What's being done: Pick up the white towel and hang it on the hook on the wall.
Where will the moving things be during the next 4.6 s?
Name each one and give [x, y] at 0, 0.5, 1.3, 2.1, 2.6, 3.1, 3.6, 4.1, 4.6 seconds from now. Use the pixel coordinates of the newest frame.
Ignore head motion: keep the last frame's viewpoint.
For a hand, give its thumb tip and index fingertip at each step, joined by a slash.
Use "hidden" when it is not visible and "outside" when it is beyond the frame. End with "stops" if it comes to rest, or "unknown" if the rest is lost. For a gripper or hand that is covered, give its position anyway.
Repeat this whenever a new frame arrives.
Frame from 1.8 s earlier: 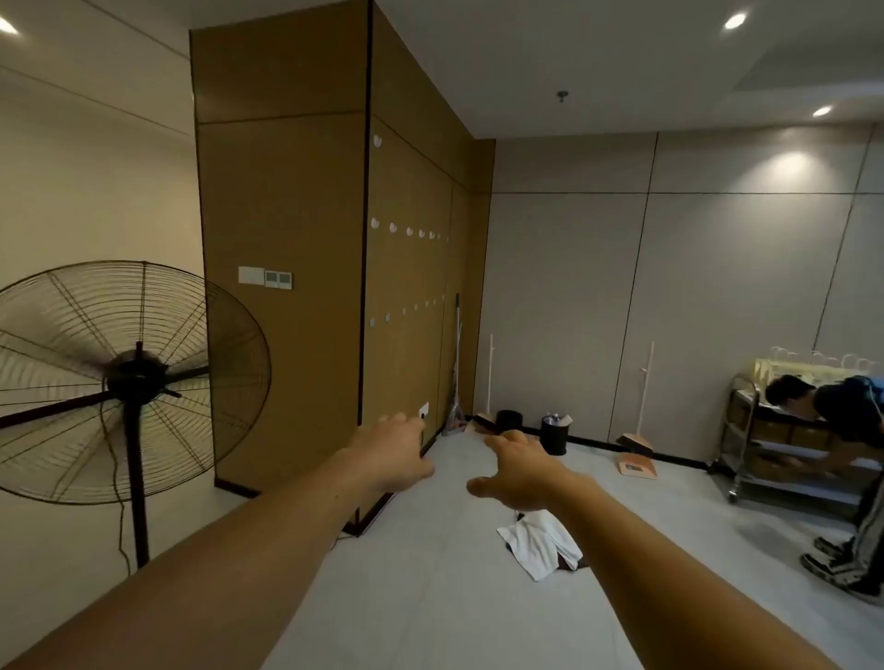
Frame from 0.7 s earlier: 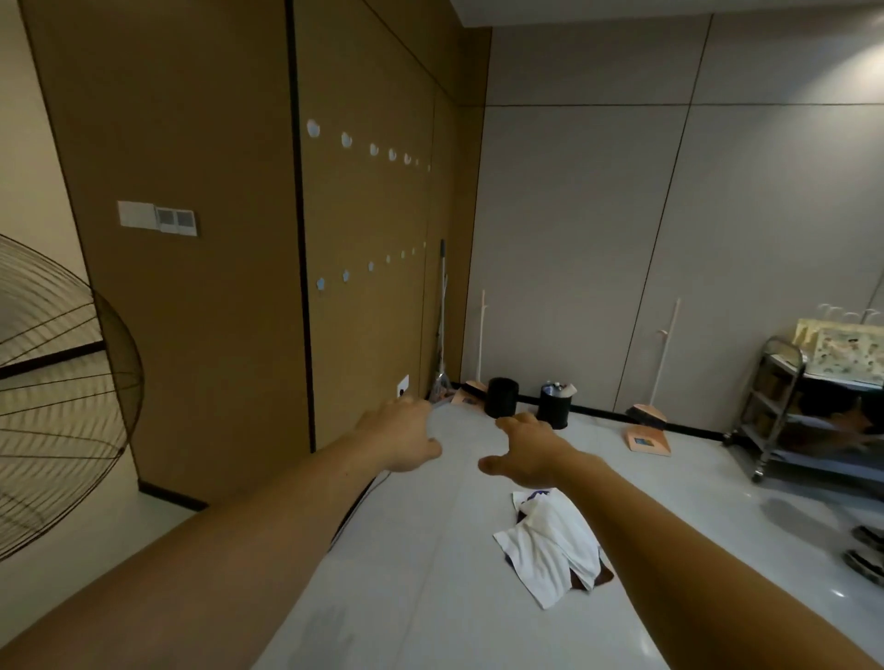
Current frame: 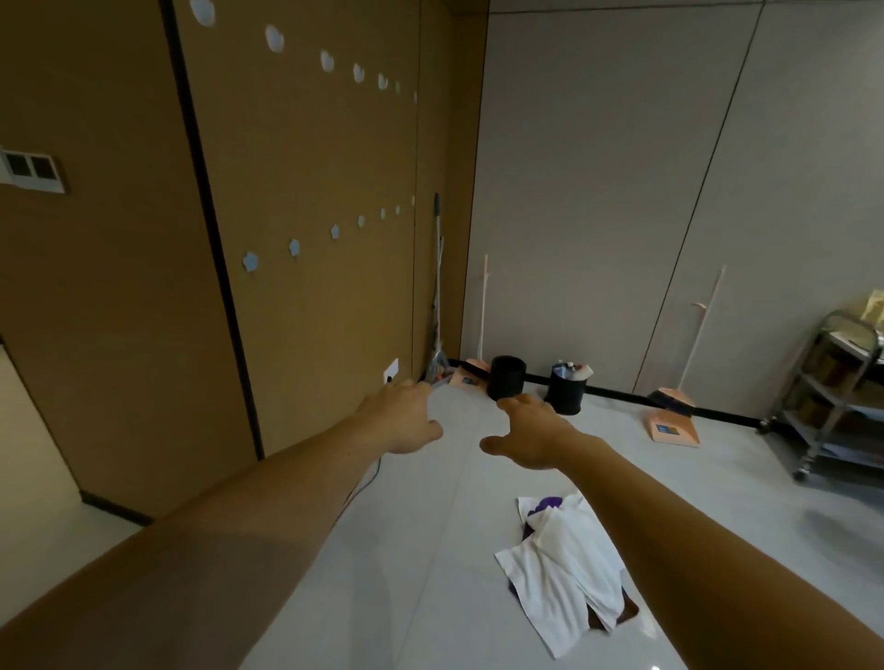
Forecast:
white towel: [583, 560] [583, 560] [583, 560] [583, 560] [587, 559] [557, 454] [533, 362] [484, 290] [432, 286]
left hand: [438, 425]/[421, 408] [442, 350]/[437, 334] [513, 336]/[510, 325] [534, 462]/[534, 461] [529, 508]/[529, 506] [560, 426]/[566, 421] [539, 329]/[536, 334] [476, 253]/[477, 257] [434, 272]/[433, 278]
right hand: [477, 444]/[498, 400] [463, 368]/[480, 348] [522, 345]/[534, 337] [547, 469]/[557, 477] [560, 521]/[563, 525] [568, 421]/[563, 417] [554, 349]/[559, 355] [486, 272]/[488, 270] [427, 224]/[423, 232]

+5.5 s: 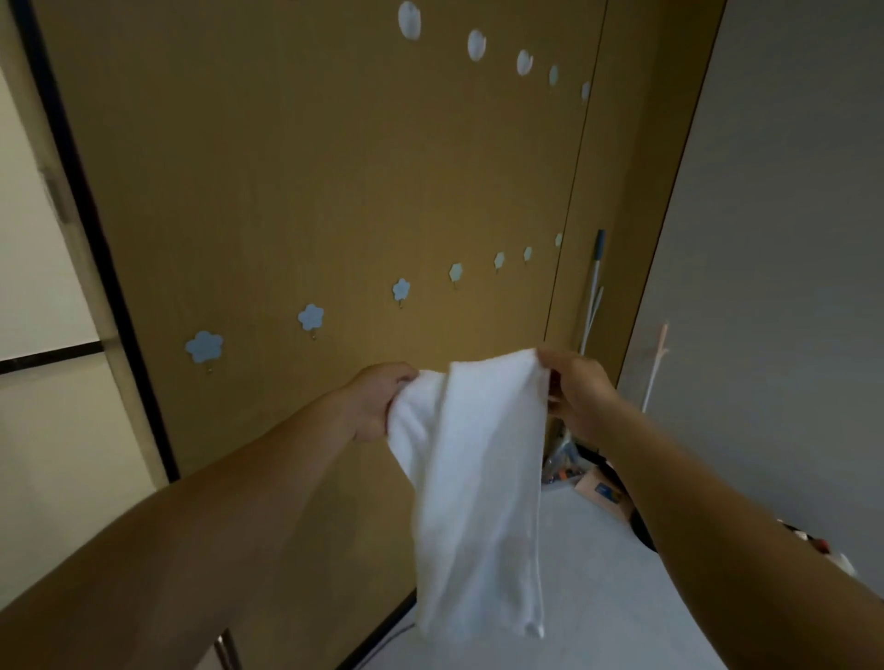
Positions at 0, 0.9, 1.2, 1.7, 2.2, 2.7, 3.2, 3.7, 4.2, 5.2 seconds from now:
white towel: [477, 483] [508, 457] [500, 473] [485, 462] [411, 445] [247, 498] [217, 458] [238, 442] [250, 457] [251, 473]
left hand: [417, 378]/[423, 390] [371, 357]/[371, 360] [364, 358]/[367, 359] [381, 386]/[372, 376] [298, 315]/[273, 305] [229, 387]/[215, 383] [167, 357]/[160, 372] [192, 389]/[186, 413] [215, 404]/[199, 399] [247, 472]/[227, 462]
right hand: [536, 355]/[529, 365] [614, 355]/[616, 353] [618, 372]/[619, 355] [564, 388]/[584, 374] [489, 324]/[488, 314] [282, 356]/[312, 372] [237, 345]/[249, 356] [229, 369]/[240, 380] [225, 378]/[230, 378] [248, 454]/[250, 432]

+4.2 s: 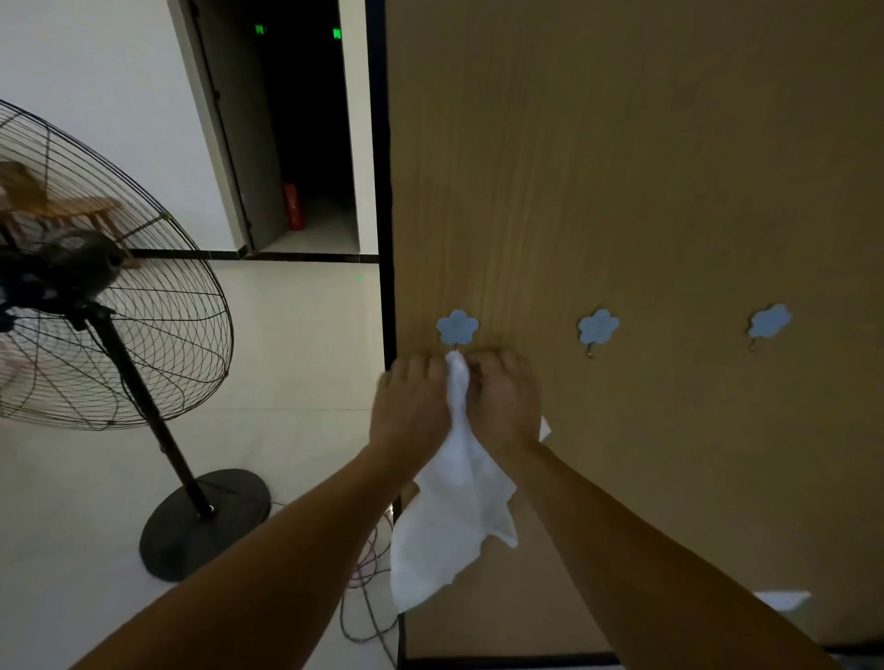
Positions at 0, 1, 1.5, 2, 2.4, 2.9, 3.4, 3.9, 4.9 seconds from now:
white towel: [453, 490] [452, 491] [467, 467] stops
left hand: [447, 394]/[435, 380] [455, 477]/[443, 451] [426, 584]/[411, 565] outside unknown
right hand: [467, 369]/[472, 368] [463, 459]/[475, 430] [484, 530]/[539, 494] outside unknown

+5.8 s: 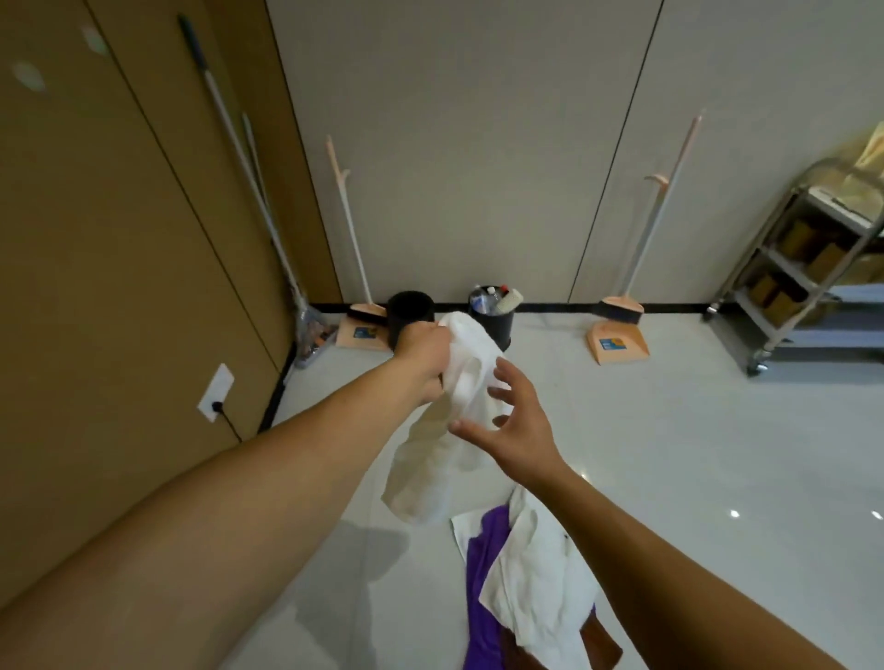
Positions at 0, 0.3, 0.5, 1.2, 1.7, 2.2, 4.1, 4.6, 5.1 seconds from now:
white towel: [442, 421] [420, 394] [387, 387] [95, 515] outside outside outside outside outside
left hand: [444, 335]/[453, 330] [340, 307]/[353, 297] [308, 272]/[308, 297] outside outside outside unknown
right hand: [447, 420]/[487, 361] [439, 346]/[432, 364] [394, 279]/[391, 313] [18, 351]/[104, 325] outside unknown

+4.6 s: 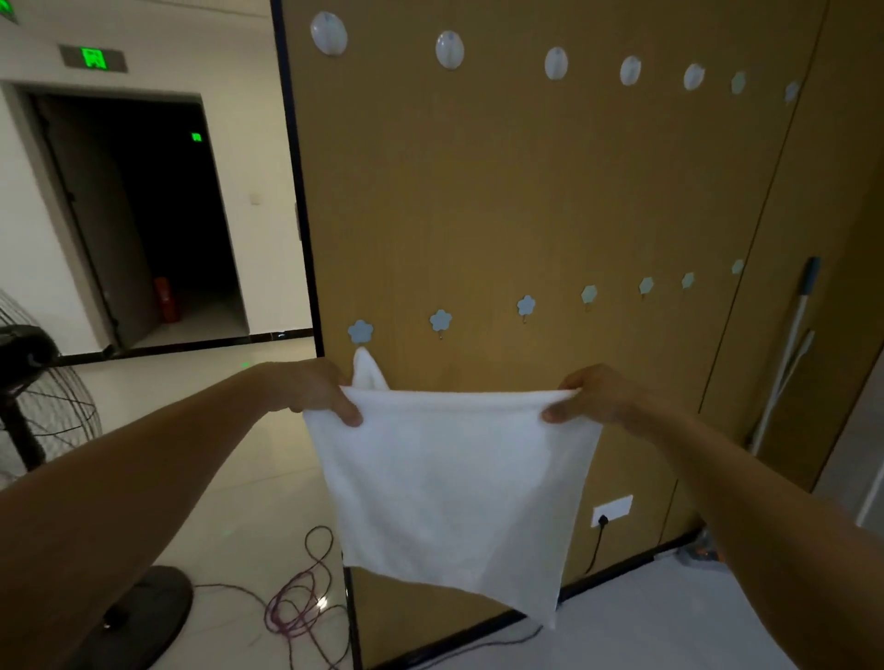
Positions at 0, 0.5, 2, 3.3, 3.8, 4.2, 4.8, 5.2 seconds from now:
white towel: [453, 490] [410, 429] [346, 174] [358, 196] [343, 193] [367, 190] [358, 188] [343, 166]
left hand: [364, 425]/[349, 416] [332, 322]/[296, 351] [299, 15]/[282, 9] [323, 144]/[330, 119] [328, 96]/[329, 95] [319, 102]/[316, 90] [342, 162]/[314, 122] [348, 258]/[337, 230]
right hand: [541, 418]/[556, 413] [505, 315]/[509, 316] [362, 8]/[369, 14] [358, 135]/[357, 141] [328, 90]/[356, 95] [334, 103]/[336, 100] [354, 146]/[390, 115] [380, 233]/[415, 204]

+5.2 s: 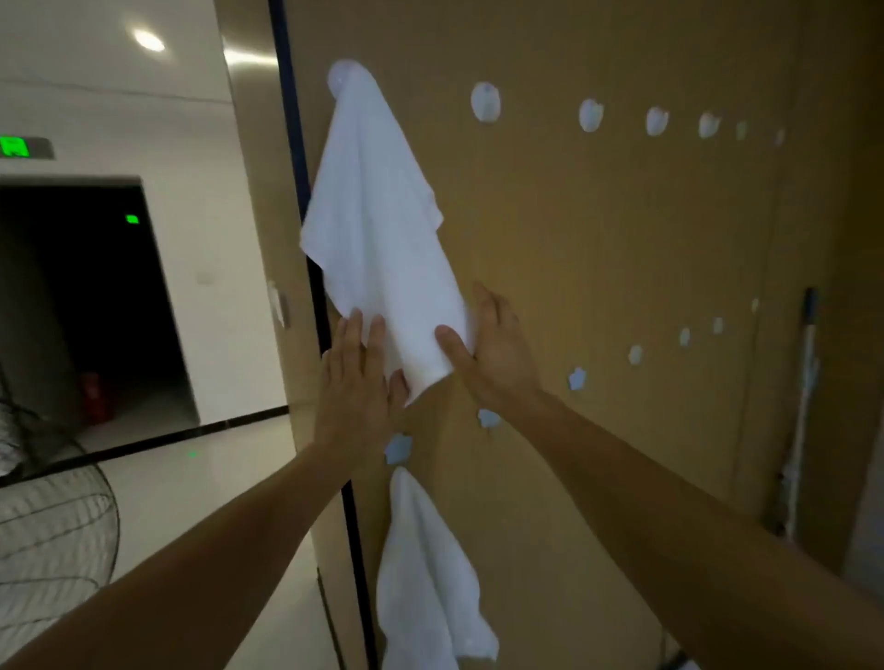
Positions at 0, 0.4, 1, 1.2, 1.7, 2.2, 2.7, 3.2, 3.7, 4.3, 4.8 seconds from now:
left hand: [396, 363]/[372, 325] [622, 617]/[612, 544] unknown
right hand: [442, 326]/[478, 282] [705, 648]/[733, 585] unknown

